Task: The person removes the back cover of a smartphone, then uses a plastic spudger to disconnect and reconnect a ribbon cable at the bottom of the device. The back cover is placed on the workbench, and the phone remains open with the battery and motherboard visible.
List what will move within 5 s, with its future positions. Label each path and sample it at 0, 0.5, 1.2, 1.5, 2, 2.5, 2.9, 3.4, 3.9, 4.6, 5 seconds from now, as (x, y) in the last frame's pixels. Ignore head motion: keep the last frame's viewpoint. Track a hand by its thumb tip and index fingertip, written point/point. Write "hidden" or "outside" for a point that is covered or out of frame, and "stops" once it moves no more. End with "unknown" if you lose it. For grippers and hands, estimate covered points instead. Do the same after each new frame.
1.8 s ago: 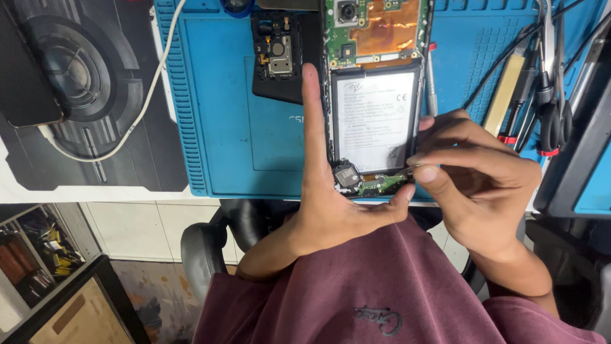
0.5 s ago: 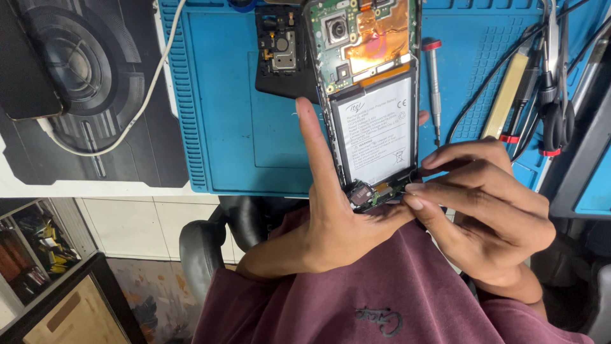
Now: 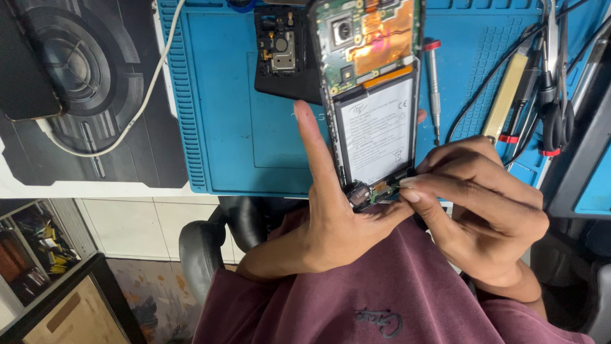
opened smartphone: (371, 97) (381, 100) (379, 103) (375, 100) (374, 106) (374, 106) (375, 102) (372, 107) (376, 106) (373, 111) (373, 105)
thin gray prying pick: (401, 186) (396, 184) (393, 187) (393, 187) (406, 194) (396, 195) (407, 195) (399, 195) (411, 198) (403, 195) (398, 193)
left hand: (424, 182)/(298, 109) (416, 186)/(298, 114) (415, 185)/(298, 109) (418, 187)/(299, 107) (429, 209)/(305, 115) (424, 206)/(303, 110) (431, 214)/(306, 115) (425, 212)/(300, 120) (431, 218)/(306, 120) (434, 221)/(304, 132) (430, 203)/(301, 115)
right hand: (403, 189)/(415, 174) (402, 185)/(410, 169) (399, 187)/(405, 171) (401, 189)/(408, 170) (402, 204)/(416, 182) (399, 203)/(408, 182) (403, 203)/(419, 184) (402, 212)/(412, 191) (406, 207)/(425, 185) (400, 214)/(415, 193) (401, 205)/(412, 185)

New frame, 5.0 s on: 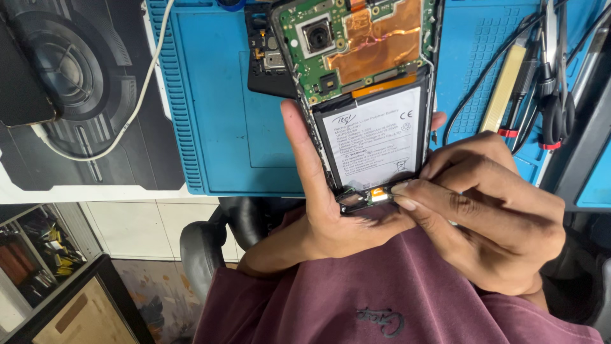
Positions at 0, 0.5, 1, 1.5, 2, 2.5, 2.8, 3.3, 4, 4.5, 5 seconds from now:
opened smartphone: (368, 101) (360, 101) (356, 99) (355, 96) (344, 83) (349, 78) (354, 75) (376, 73) (405, 84) (418, 89) (442, 108)
thin gray prying pick: (396, 190) (394, 192) (406, 197) (397, 192) (478, 177) (515, 104) (486, 103) (499, 103) (525, 166) (463, 217) (496, 236)
left hand: (430, 200)/(294, 113) (430, 200)/(289, 116) (433, 217)/(285, 117) (430, 207)/(286, 112) (429, 195)/(274, 106) (429, 185)/(282, 95) (432, 182)/(289, 96) (446, 192)/(304, 80) (397, 193)/(332, 86) (402, 196)/(338, 81) (406, 215)/(358, 92)
right hand: (400, 203)/(410, 182) (397, 203)/(408, 183) (406, 210)/(420, 191) (400, 203)/(413, 184) (496, 171)/(480, 176) (526, 103)/(523, 104) (473, 109)/(497, 90) (453, 130)/(480, 113) (520, 159)/(534, 155) (460, 215)/(482, 212) (481, 229)/(517, 219)

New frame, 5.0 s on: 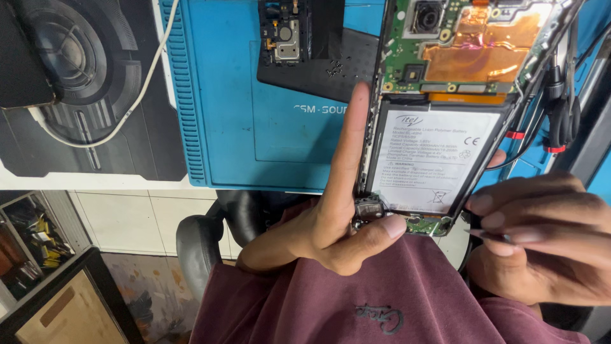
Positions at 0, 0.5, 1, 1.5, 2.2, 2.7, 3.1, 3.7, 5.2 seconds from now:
opened smartphone: (443, 109) (434, 106) (432, 108) (427, 114) (425, 106) (428, 99) (430, 100) (429, 100) (424, 96)
thin gray prying pick: (489, 235) (503, 203) (504, 206) (504, 208) (475, 217) (434, 221) (425, 226) (430, 223) (435, 199)
left hand: (403, 212)/(362, 89) (399, 211)/(349, 108) (398, 211)/(348, 110) (399, 213)/(351, 98) (413, 197)/(345, 82) (388, 224)/(349, 78) (398, 237)/(344, 101) (400, 235)/(344, 104) (396, 232)/(341, 97)
right hand: (474, 228)/(509, 220) (423, 235)/(512, 197) (454, 210)/(516, 197) (464, 211)/(518, 197) (442, 215)/(474, 211) (430, 242)/(441, 232) (463, 271)/(444, 229) (450, 264)/(447, 225) (434, 192)/(451, 180)

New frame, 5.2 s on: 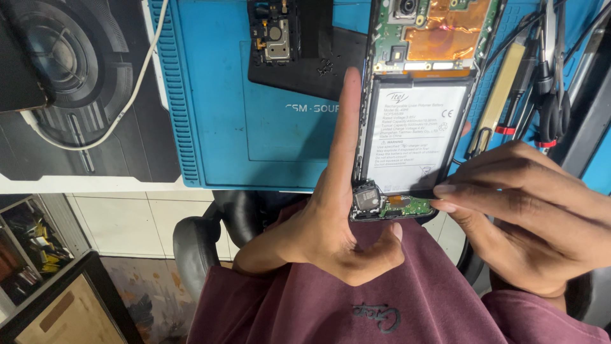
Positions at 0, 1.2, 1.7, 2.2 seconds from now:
opened smartphone: (423, 94) (421, 100) (422, 108) (425, 138)
thin gray prying pick: (435, 198) (421, 193) (513, 253) (465, 266)
left hand: (397, 232)/(339, 96) (399, 230)/(344, 101) (392, 239)/(329, 120) (388, 243)/(318, 140)
right hand: (435, 191)/(451, 179) (429, 183)/(436, 172) (508, 244)/(526, 238) (446, 256)/(489, 264)

